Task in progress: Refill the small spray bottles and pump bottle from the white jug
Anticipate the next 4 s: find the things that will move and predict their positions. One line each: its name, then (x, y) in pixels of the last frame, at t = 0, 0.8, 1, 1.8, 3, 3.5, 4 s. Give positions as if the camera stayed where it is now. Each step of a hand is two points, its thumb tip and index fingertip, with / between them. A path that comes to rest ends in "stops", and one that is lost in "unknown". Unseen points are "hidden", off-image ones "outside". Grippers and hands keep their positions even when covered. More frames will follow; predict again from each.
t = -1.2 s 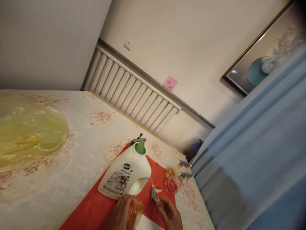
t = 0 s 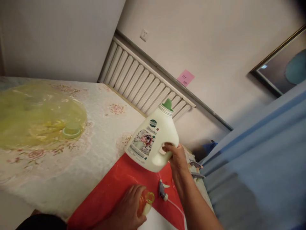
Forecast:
white detergent jug: (153, 139) (203, 212) (206, 225) outside outside stops
left hand: (139, 214)/(147, 191) (141, 212)/(148, 185) (145, 211)/(149, 186) (146, 206)/(151, 191) stops
right hand: (163, 146)/(165, 144) (219, 204)/(220, 208) (223, 221)/(222, 224) outside/(204, 226) outside/(201, 227) outside/(202, 227) outside/(202, 224)

